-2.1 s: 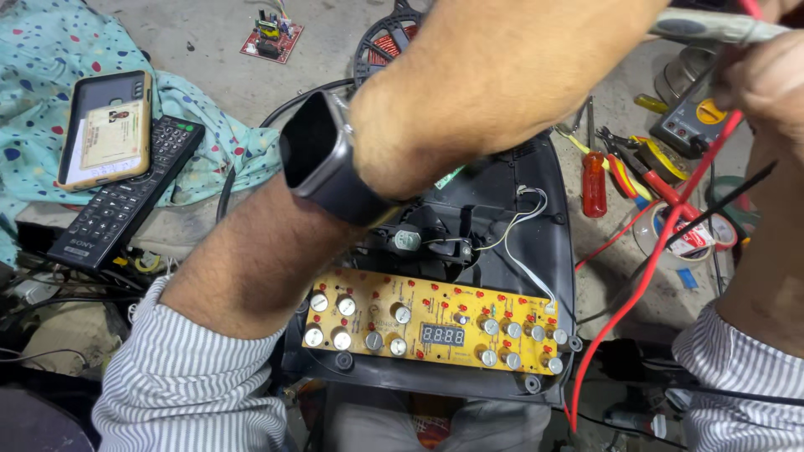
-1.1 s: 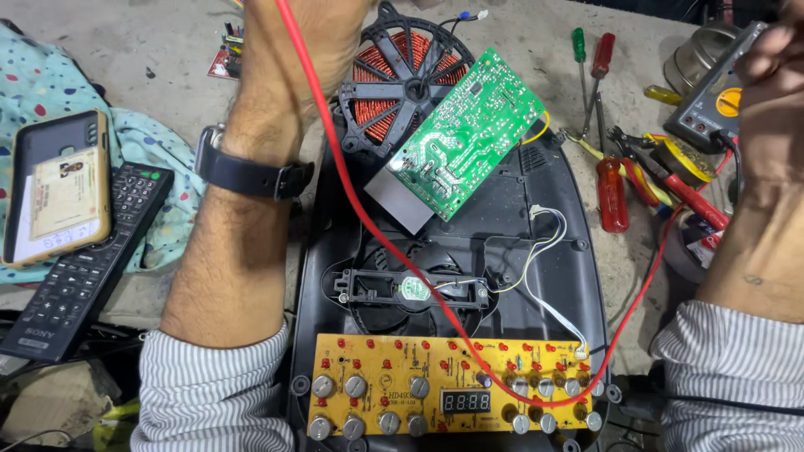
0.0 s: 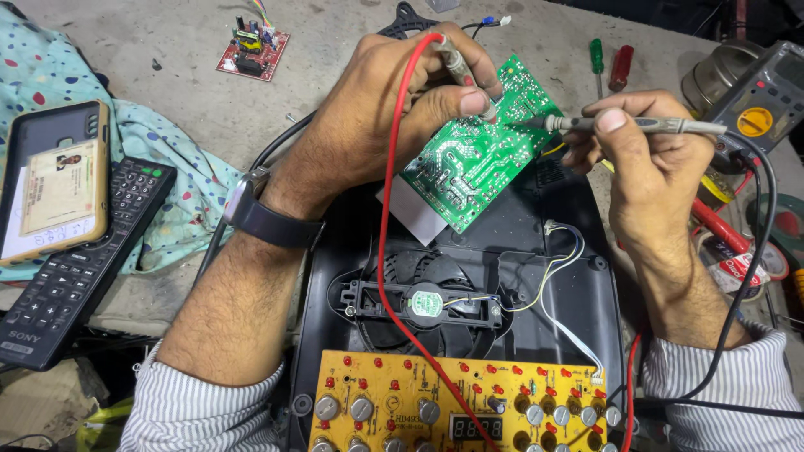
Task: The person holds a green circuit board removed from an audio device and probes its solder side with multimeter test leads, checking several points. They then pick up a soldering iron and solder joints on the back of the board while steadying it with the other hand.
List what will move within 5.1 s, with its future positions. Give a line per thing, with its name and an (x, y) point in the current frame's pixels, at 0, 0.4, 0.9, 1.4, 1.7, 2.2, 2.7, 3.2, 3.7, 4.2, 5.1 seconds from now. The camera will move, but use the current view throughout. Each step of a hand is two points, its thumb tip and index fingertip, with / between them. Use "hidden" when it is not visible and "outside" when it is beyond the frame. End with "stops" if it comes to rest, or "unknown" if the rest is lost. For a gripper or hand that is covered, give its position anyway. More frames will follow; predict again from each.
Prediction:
red multimeter test probe: (465, 78) (469, 90) (463, 92) (523, 153) (621, 181) (783, 111) (715, 82) (681, 105) (670, 109) (651, 113) (613, 128)
black multimeter test probe: (622, 124) (612, 125) (602, 121) (586, 156) (593, 208) (406, 69) (462, 96) (464, 108) (466, 112) stops
left hand: (487, 99)/(480, 91) (482, 106)/(480, 97) (479, 114)/(479, 101) (525, 180)/(550, 140) (544, 211)/(597, 144) (474, 98)/(490, 52) (481, 114)/(480, 91) (491, 125)/(474, 110) (486, 135)/(477, 114) (481, 139)/(476, 117) (479, 143)/(479, 118)
right hand: (614, 112)/(600, 121) (603, 113)/(589, 122) (591, 112)/(579, 122) (561, 175)/(551, 125) (529, 218)/(535, 179) (674, 116)/(712, 75) (745, 88)/(711, 91) (677, 92)/(652, 108) (666, 94)/(639, 109) (647, 98)/(624, 114) (592, 117)/(580, 123)

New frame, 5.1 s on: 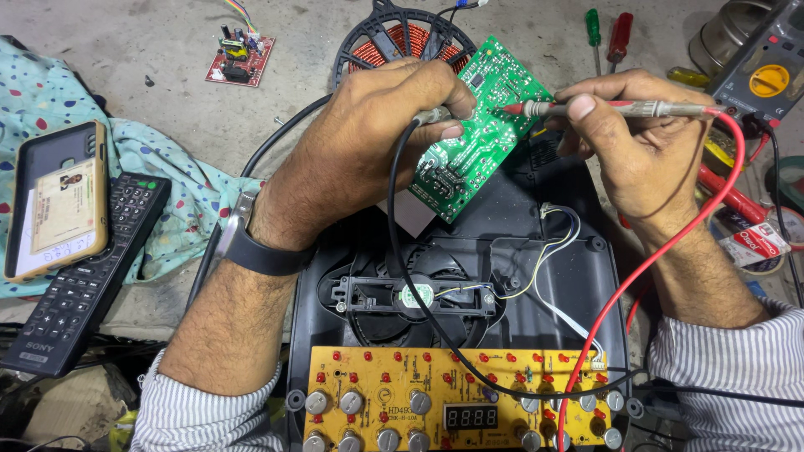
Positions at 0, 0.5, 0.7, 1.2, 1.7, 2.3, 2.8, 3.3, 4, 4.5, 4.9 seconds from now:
red multimeter test probe: (605, 109) (584, 114) (582, 116) (581, 117) (576, 121) (577, 122) (568, 129) (581, 118) (572, 119) (570, 122) (563, 126)
black multimeter test probe: (440, 114) (441, 116) (441, 116) (444, 118) (444, 120) (444, 122) (441, 132) (446, 121) (445, 122) (444, 125) (444, 141)
left hand: (457, 138)/(452, 113) (458, 139)/(452, 114) (460, 139)/(453, 114) (463, 140)/(455, 117) (461, 143)/(454, 118) (457, 138)/(457, 117) (413, 162)/(469, 122) (461, 140)/(454, 121) (463, 141)/(454, 120) (459, 135)/(458, 118) (425, 157)/(470, 128)
right hand: (581, 99)/(570, 107) (559, 110)/(553, 102) (554, 113)/(548, 105) (556, 114)/(549, 108) (553, 118)/(543, 111) (553, 117)/(542, 109) (545, 131)/(535, 121) (557, 115)/(547, 108) (551, 117)/(540, 106) (547, 121)/(538, 109) (543, 127)/(535, 115)

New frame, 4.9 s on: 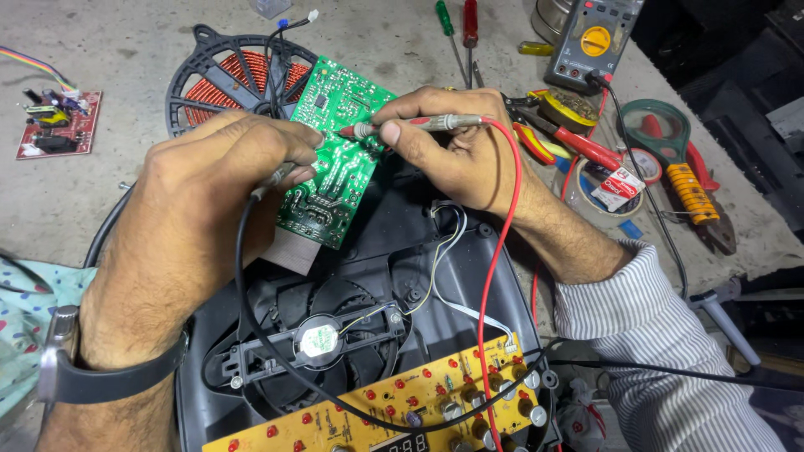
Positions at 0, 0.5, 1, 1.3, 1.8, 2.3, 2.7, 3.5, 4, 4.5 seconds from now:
red multimeter test probe: (410, 126) (406, 127) (408, 129) (447, 102) (428, 85) outside (360, 41) outside (75, 189) (140, 160)
black multimeter test probe: (279, 175) (286, 176) (282, 179) (277, 169) (257, 160) (206, 124) (229, 146) (529, 1) (472, 113) (487, 47)
green circuit board with heatsink: (330, 156) (330, 156) (330, 156) (326, 152) (309, 159) (288, 157) (276, 168) (262, 175) stops
left hand: (269, 194)/(296, 156) (272, 206)/(296, 160) (264, 209)/(297, 155) (282, 173)/(279, 153) (293, 174)/(275, 141) (247, 143)/(231, 118) (274, 156)/(245, 134) outside/(17, 54) (199, 174)/(120, 28) (222, 136)/(163, 83)
right hand: (390, 131)/(382, 120) (389, 134)/(381, 122) (390, 138)/(380, 126) (414, 104)/(409, 96) (409, 96)/(419, 67) outside (338, 60)/(342, 36) (458, 11)/outside (431, 129)/(435, 117) (488, 113)/(489, 63)

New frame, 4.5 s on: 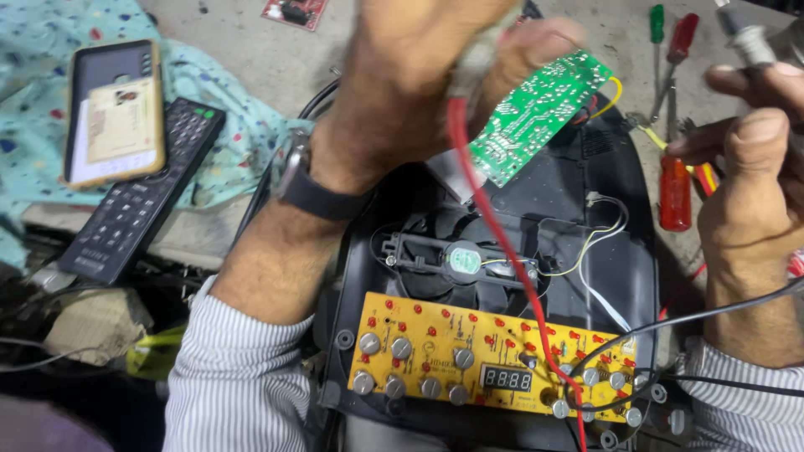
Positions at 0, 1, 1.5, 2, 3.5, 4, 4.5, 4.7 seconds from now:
red multimeter test probe: (480, 56) outside outside outside hidden hidden hidden (538, 2)
black multimeter test probe: (766, 69) outside outside outside hidden hidden (762, 31) (693, 84)
green circuit board with heatsink: (528, 119) (538, 109) (526, 88) (540, 99) (529, 105) stops
left hand: (562, 60)/(546, 0) (467, 209)/(409, 148) (437, 177)/(399, 95) (454, 154)/(410, 39) outside unknown
right hand: (727, 133)/(753, 86) outside (801, 125)/outside outside unknown

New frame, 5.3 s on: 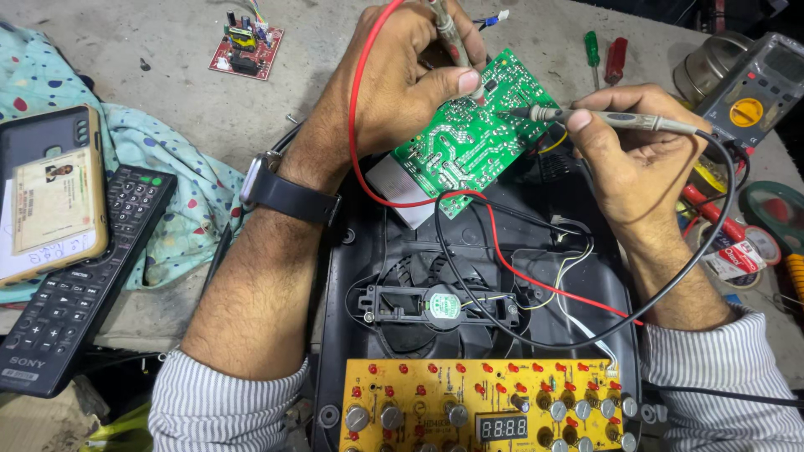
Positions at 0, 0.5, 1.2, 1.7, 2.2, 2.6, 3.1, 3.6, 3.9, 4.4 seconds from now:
red multimeter test probe: (455, 45) (463, 33) (454, 56) (451, 59) (450, 68) (447, 68) (438, 52) (441, 63) stops
black multimeter test probe: (603, 118) (585, 78) (620, 99) (609, 107) (603, 109) stops
left hand: (472, 74)/(475, 58) (484, 72)/(474, 45) (473, 86)/(471, 67) (471, 91)/(470, 73) (472, 100)/(473, 75) (470, 100)/(466, 77) (464, 87)/(462, 65) (460, 94)/(458, 76) (463, 93)/(462, 70) (465, 91)/(464, 67)
right hand: (580, 110)/(585, 115) (597, 94)/(582, 96) (610, 92)/(601, 96) (589, 105)/(586, 98) (581, 108)/(581, 104) stops

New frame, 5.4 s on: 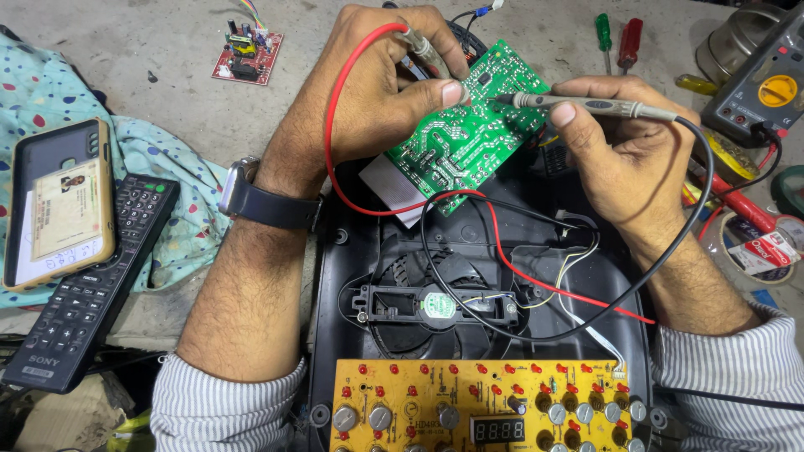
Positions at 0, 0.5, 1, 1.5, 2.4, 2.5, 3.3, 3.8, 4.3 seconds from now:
red multimeter test probe: (436, 63) (436, 68) (417, 74) (427, 67) (434, 70) (435, 68) (436, 65) (445, 74) (447, 79)
black multimeter test probe: (585, 105) (571, 112) (554, 120) (563, 115) (571, 108) stops
right hand: (560, 109)/(564, 100) (547, 118)/(550, 105) (535, 127)/(533, 107) (541, 120)/(538, 101) (548, 113)/(546, 100) (549, 109)/(548, 96) (554, 104)/(550, 96) (555, 104)/(553, 102) (551, 108)/(549, 103)

